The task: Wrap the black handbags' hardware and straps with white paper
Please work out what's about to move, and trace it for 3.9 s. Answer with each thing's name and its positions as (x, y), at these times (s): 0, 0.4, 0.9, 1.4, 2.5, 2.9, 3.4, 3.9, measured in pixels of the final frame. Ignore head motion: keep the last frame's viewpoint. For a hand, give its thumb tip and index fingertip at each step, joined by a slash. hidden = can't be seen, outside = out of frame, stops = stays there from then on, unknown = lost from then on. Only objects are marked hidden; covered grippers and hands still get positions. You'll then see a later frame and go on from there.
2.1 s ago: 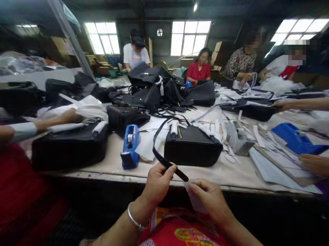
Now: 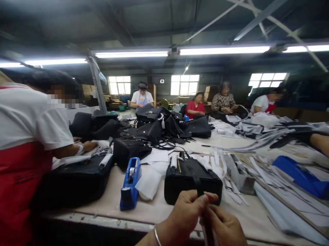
black handbag strap: (203, 202) (198, 198) (199, 196) (190, 184) (191, 200) (190, 194) (192, 195) (185, 203)
white paper sleeve: (208, 226) (206, 228) (201, 214) (191, 190) (197, 214) (191, 207) (191, 213) (186, 217)
left hand: (207, 195)/(213, 197) (198, 180)/(203, 183) (194, 172)/(197, 174) (200, 196)/(203, 208) (186, 163)/(187, 167) (186, 169)/(188, 171) (197, 195)/(203, 218) (185, 176)/(187, 181)

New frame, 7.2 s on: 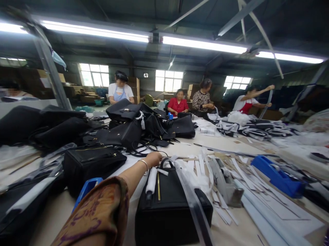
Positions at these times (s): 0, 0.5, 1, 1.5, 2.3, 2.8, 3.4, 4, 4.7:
black handbag strap: (194, 204) (194, 204) (179, 212) (153, 151) stops
white paper sleeve: hidden hidden (180, 213) (153, 151) stops
white paper sleeve: hidden hidden hidden (212, 200) (229, 243) outside outside outside outside
left hand: (162, 163)/(162, 159) (164, 156)/(165, 152) (201, 213)/(206, 209) (180, 191)/(186, 184) outside outside outside outside outside

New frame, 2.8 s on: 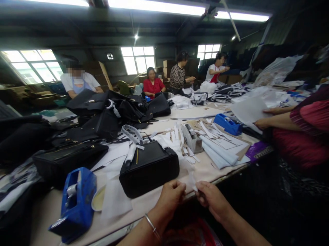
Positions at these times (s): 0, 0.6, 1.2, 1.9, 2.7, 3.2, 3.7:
white paper sleeve: (190, 183) (189, 187) (188, 193) (186, 191) (190, 214) (127, 230) outside
left hand: (186, 185)/(183, 192) (187, 193)/(186, 198) (185, 194)/(182, 201) (184, 196)/(183, 191) outside (118, 223)/(126, 207) (135, 243)/(143, 223)
right hand: (195, 183)/(197, 193) (193, 195)/(193, 200) (196, 192)/(189, 192) (187, 201)/(191, 206) (194, 216)/(185, 200) unknown

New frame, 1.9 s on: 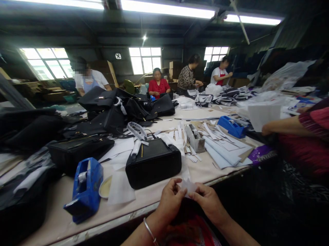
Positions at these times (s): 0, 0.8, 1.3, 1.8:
white paper sleeve: (187, 186) (191, 204) (132, 214) (151, 230)
left hand: (185, 189)/(185, 185) (193, 236)/(191, 236) (126, 204)/(133, 193) (140, 225)/(147, 208)
right hand: (188, 193)/(192, 199) (195, 205)/(186, 190) unknown

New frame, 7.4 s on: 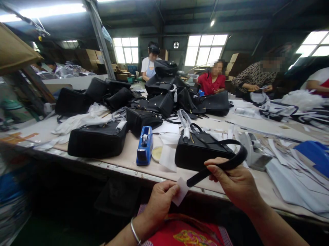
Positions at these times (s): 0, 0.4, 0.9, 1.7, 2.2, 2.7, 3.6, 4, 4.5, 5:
white paper sleeve: (180, 191) (181, 192) (183, 200) (178, 175) (177, 162) (178, 162) (178, 171) (179, 172) (183, 172) (185, 169)
black handbag strap: (234, 161) (222, 168) (200, 169) (182, 158) (183, 148) (186, 147) (188, 156) (186, 156) (191, 154) (192, 152)
left hand: (180, 186)/(182, 193) (181, 186)/(183, 193) (182, 187)/(185, 203) (182, 156)/(183, 166) (187, 134)/(187, 143) (191, 130)/(189, 139) (197, 143)/(197, 154) (193, 144)/(192, 155) (197, 148)/(197, 157) (196, 151)/(198, 160)
right hand: (209, 167)/(206, 165) (199, 173)/(196, 171) (204, 152)/(194, 158) (184, 151)/(177, 152) (190, 133)/(187, 139) (191, 132)/(186, 138) (192, 134)/(190, 137) (189, 134)/(187, 137) (194, 130)/(193, 133) (196, 130)/(194, 131)

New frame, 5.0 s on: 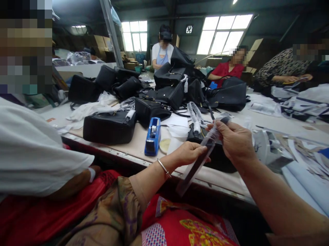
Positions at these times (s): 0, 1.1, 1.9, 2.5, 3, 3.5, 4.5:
white paper sleeve: (196, 163) (198, 162) (196, 164) (199, 158) (201, 155) (203, 113) (197, 109)
black handbag strap: (206, 147) (205, 147) (205, 147) (209, 143) (213, 137) (216, 114) (213, 116)
left hand: (211, 145)/(211, 155) (211, 144)/(210, 154) (210, 141)/(211, 151) (212, 144)/(213, 154) (214, 144)/(215, 153) (210, 106)/(204, 106) (206, 75)/(202, 74)
right hand: (214, 123)/(210, 125) (208, 129)/(206, 130) (209, 130)/(206, 130) (213, 126)/(215, 122) (219, 124)/(219, 123) unknown

